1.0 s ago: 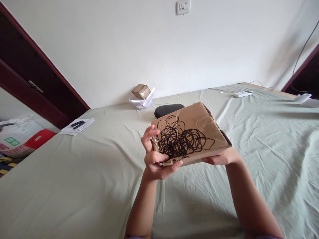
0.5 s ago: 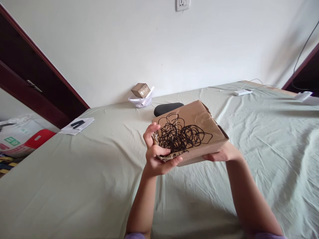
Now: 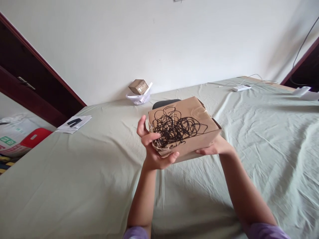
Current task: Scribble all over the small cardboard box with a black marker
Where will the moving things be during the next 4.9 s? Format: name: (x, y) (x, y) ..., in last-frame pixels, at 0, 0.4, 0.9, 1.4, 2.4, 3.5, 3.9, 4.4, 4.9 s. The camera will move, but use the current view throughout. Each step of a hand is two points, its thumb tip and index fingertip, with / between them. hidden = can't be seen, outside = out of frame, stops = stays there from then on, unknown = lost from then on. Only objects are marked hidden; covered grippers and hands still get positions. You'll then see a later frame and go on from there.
scribbled cardboard box: (183, 130) (161, 126) (168, 129) (170, 129) (180, 126) (163, 127) stops
black marker: hidden (187, 136) (189, 132) (193, 125) (200, 137) (189, 128) (192, 132) (200, 125) (205, 132)
black marker cap: hidden (184, 132) (186, 128) (191, 118) hidden (188, 138) (185, 128) (178, 123) (172, 132)
left hand: (178, 154)/(159, 137) (157, 135)/(133, 117) (165, 136)/(150, 121) (167, 137)/(153, 121) (181, 144)/(169, 124) (157, 132)/(145, 119) (150, 127)/(140, 119) (178, 130)/(173, 122) (169, 130)/(173, 127)

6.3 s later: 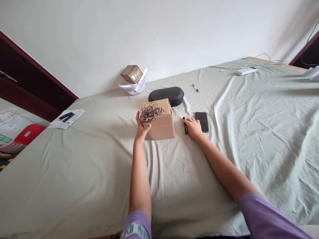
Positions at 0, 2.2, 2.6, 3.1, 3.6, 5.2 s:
scribbled cardboard box: (158, 119) (159, 117) (165, 116) (165, 116) (166, 117) (161, 114)
black smartphone: (202, 121) (175, 112) (195, 108) (204, 119) (206, 121) (206, 121)
left hand: (150, 125)/(139, 111) (164, 129)/(153, 116) (164, 130)/(152, 117) (164, 130)/(152, 118) (164, 130)/(153, 118) (159, 127)/(150, 116)
right hand: (189, 125)/(182, 122) (169, 126)/(184, 99) (189, 117)/(204, 98) (196, 123)/(203, 114) (187, 131)/(183, 121) (184, 130)/(182, 118)

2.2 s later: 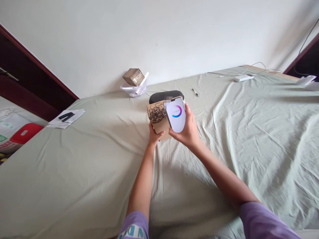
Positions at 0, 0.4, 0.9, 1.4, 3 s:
scribbled cardboard box: (159, 119) (166, 119) (166, 119) (167, 119) (161, 116)
black smartphone: (176, 115) (195, 111) (203, 122) (205, 124) (205, 124)
right hand: (170, 128)/(186, 102) (189, 120)/(203, 102) (196, 126)/(203, 118) (187, 133)/(183, 124) (184, 133)/(182, 121)

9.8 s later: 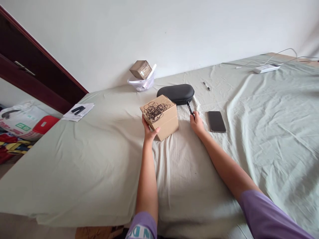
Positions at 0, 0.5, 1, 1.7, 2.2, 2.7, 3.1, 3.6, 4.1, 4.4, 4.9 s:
scribbled cardboard box: (160, 118) (177, 118) (183, 120) (185, 121) (185, 121) (183, 119) (182, 118) (165, 119) stops
black marker: (191, 112) (247, 85) (213, 120) (204, 127) (202, 125) (198, 129) (216, 121) (203, 110) (197, 114) (196, 126) (223, 134)
black marker cap: (188, 105) hidden hidden hidden hidden hidden hidden (188, 124) (188, 109) (176, 123) (177, 129)
left hand: (160, 128)/(143, 113) (170, 135)/(154, 109) (175, 138)/(162, 110) (178, 139)/(165, 111) (177, 141)/(165, 112) unknown
right hand: (189, 115)/(190, 115) (231, 91)/(227, 88) (196, 118)/(196, 118) (189, 124)/(187, 125) (192, 119)/(193, 123) (185, 125)/(187, 129) (204, 110)/(202, 113) (196, 108)/(194, 107) (191, 114)/(190, 107) (181, 126)/(186, 118) (208, 127)/(206, 130)

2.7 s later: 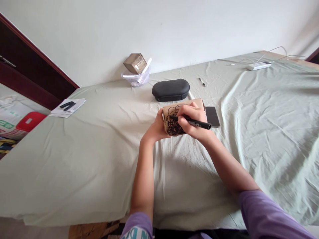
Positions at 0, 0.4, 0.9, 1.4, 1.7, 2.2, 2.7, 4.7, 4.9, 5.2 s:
scribbled cardboard box: (178, 114) (177, 112) (160, 114) (161, 112) (161, 112) (161, 112) (161, 112) hidden hidden hidden
black marker: (192, 122) (211, 113) (199, 104) (193, 108) (191, 118) (219, 124) (208, 123) hidden hidden hidden
black marker cap: hidden hidden (183, 119) (183, 103) (171, 114) (172, 121) (177, 127) hidden hidden hidden
black smartphone: (212, 117) (212, 117) (212, 117) (212, 117) (212, 117) (212, 117) (212, 117) (158, 124) (161, 122) (164, 116)
right hand: (180, 118)/(182, 122) (199, 103)/(197, 106) (191, 103)/(189, 102) (187, 109)/(185, 101) (176, 119)/(180, 110) (202, 118)/(201, 121) (191, 120)/(191, 122) (157, 143)/(170, 112) (160, 139)/(163, 112) (163, 134)/(174, 102)

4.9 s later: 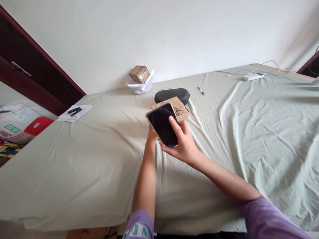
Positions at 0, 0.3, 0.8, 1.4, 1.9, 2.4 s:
black smartphone: (164, 125) (167, 120) (169, 118) (201, 118) (200, 123) (200, 123)
right hand: (163, 141)/(166, 116) (165, 137)/(176, 108) (165, 135)/(178, 109) (196, 124)/(203, 118) (184, 127)/(188, 123) (182, 123)/(180, 119)

